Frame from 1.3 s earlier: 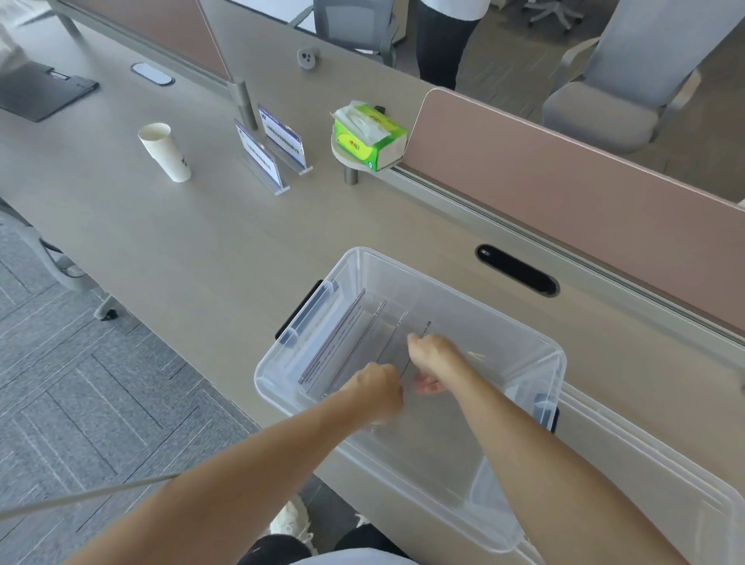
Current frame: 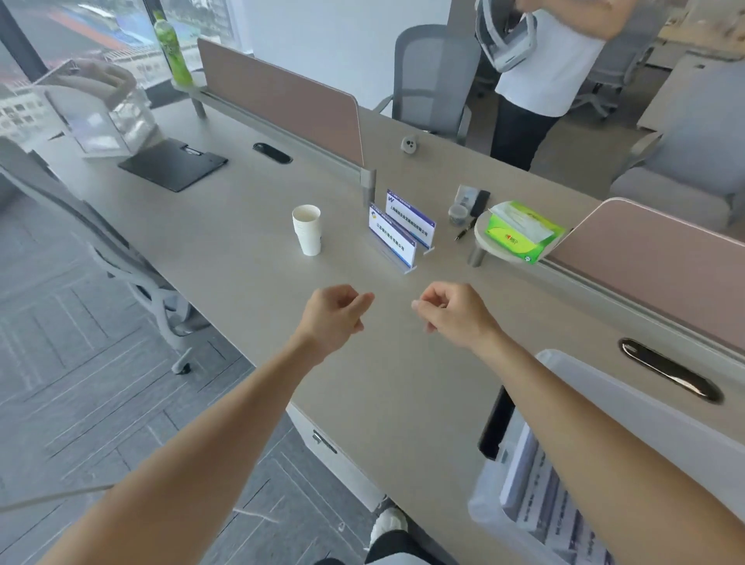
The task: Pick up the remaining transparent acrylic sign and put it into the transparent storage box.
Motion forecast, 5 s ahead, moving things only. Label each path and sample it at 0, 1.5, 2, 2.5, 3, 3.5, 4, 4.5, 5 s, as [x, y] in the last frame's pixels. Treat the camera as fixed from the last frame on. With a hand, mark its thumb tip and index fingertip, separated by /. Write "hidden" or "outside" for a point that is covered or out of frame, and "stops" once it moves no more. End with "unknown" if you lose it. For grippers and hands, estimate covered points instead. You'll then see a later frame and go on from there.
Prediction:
acrylic sign with blue and white card: [392, 239] [389, 227] [388, 233] [376, 223] [367, 214] [425, 237] [583, 336] [712, 449] [732, 522]
left hand: [367, 294]/[358, 314] [363, 218]/[360, 219] [380, 204]/[379, 216] [370, 188]/[364, 205] [367, 178]/[371, 187] [437, 189]/[442, 212] [601, 270]/[580, 273] outside/[695, 362] outside
right hand: [416, 303]/[425, 315] [405, 241]/[418, 243] [407, 247]/[416, 251] [393, 231]/[404, 245] [367, 215]/[370, 229] [427, 252]/[421, 263] [596, 348]/[570, 348] [686, 421]/[674, 412] [744, 521]/[726, 523]

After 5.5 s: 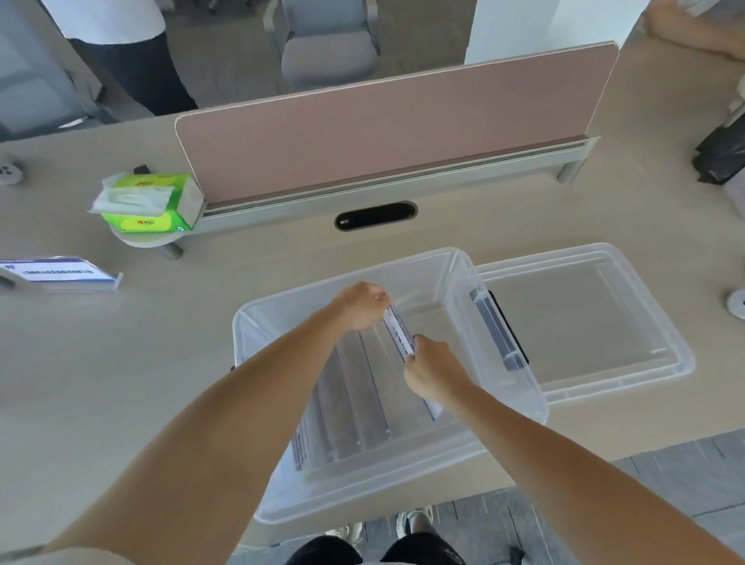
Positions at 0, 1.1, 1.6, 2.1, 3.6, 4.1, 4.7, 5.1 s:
acrylic sign with blue and white card: [405, 347] [398, 373] [394, 378] [404, 383] stops
left hand: [383, 297]/[382, 314] [381, 306]/[375, 321] [388, 308]/[380, 322] [282, 306]/[289, 314] outside outside outside/[2, 272] [1, 251]/[13, 264]
right hand: [418, 358]/[414, 361] [394, 358]/[398, 380] [399, 358]/[414, 381] [313, 305]/[315, 329] outside [9, 294]/[22, 304] [70, 271]/[89, 255] [73, 266]/[85, 271]

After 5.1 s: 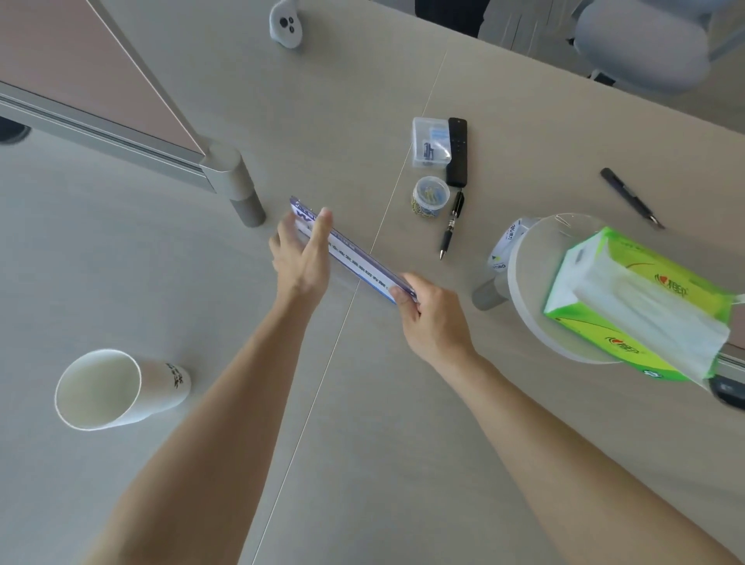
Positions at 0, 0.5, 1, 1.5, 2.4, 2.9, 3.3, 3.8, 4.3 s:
acrylic sign with blue and white card: [353, 256] [363, 300] outside outside hidden outside outside outside outside
left hand: [324, 210]/[301, 212] [321, 229]/[297, 215] [548, 544]/[450, 417] unknown
right hand: [399, 282]/[398, 286] [410, 368]/[394, 350] outside unknown

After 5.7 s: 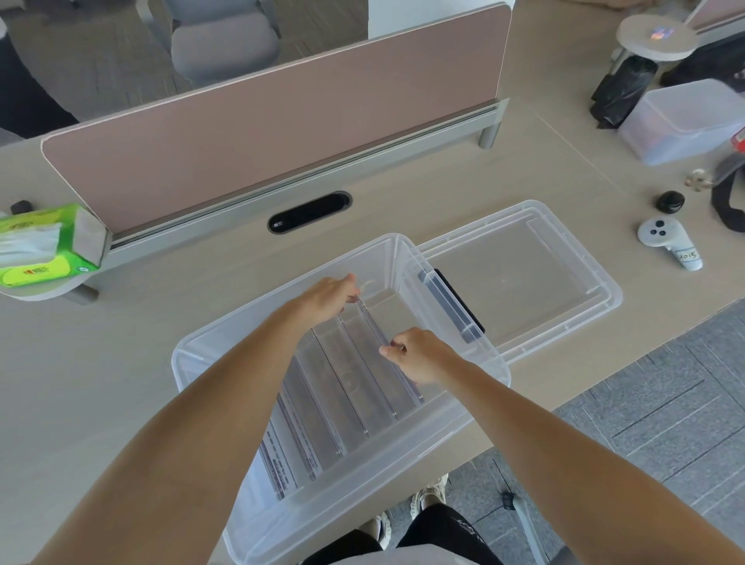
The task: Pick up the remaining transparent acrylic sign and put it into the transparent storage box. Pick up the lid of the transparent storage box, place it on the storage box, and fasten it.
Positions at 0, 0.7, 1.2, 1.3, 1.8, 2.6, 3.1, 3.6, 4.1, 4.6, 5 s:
transparent storage box lid: [516, 283] [516, 283] [516, 283] [516, 283] [516, 283] [522, 280] [542, 247] [569, 160] [582, 175] [559, 186] [528, 146]
left hand: [352, 278]/[361, 296] [360, 271]/[360, 295] [339, 269]/[347, 287] [352, 259]/[361, 277] [491, 200]/[482, 219] [438, 248]/[398, 263] [443, 194]/[394, 213] [428, 102]/[409, 138] [468, 181]/[463, 193] [453, 194]/[419, 207] [383, 176]/[363, 201]
right hand: [382, 344]/[401, 364] [383, 341]/[408, 360] [387, 333]/[392, 348] [398, 314]/[403, 329] [566, 210]/[569, 220] [565, 230]/[563, 228] [581, 181]/[588, 181] [640, 84]/[613, 122] [637, 154]/[641, 148] [615, 171]/[612, 179] [590, 116]/[586, 139]

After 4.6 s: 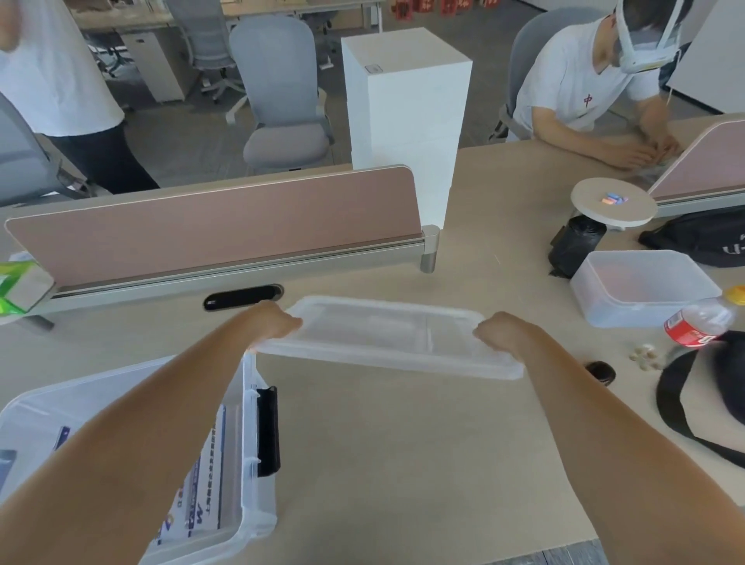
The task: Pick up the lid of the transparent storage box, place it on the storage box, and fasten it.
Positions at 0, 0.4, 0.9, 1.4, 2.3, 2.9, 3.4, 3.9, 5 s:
transparent storage box lid: [390, 338] [335, 298] [158, 368] [74, 471] [238, 367] [249, 367] stops
transparent storage box with black latches: [134, 466] [134, 466] [134, 466] [134, 466] [259, 387] [264, 380] [266, 376] stops
left hand: [299, 321]/[275, 325] [214, 296]/[207, 312] outside/[11, 408] outside [111, 391]/[112, 415] [125, 390]/[128, 408] [138, 363]/[136, 386] [136, 362]/[124, 371] [179, 341]/[141, 325]
right hand: [482, 332]/[489, 338] [438, 277]/[445, 296] [279, 327]/[313, 329] [220, 410]/[242, 401] [343, 333]/[364, 339] [350, 340]/[366, 342] [352, 332]/[378, 321] [352, 332]/[372, 332] [311, 326]/[350, 312]

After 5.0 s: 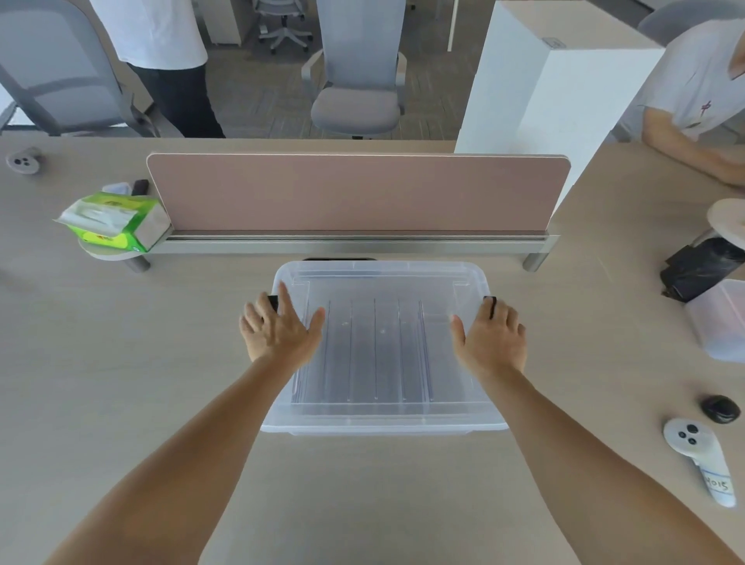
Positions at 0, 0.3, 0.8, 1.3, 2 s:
left hand: [319, 308]/[277, 285] [352, 296]/[330, 265] [351, 303]/[335, 283] [350, 351]/[336, 315] [340, 357]/[327, 323]
right hand: [457, 315]/[489, 305] [414, 297]/[429, 268] [415, 300]/[429, 274] [412, 362]/[423, 318] [422, 359]/[426, 332]

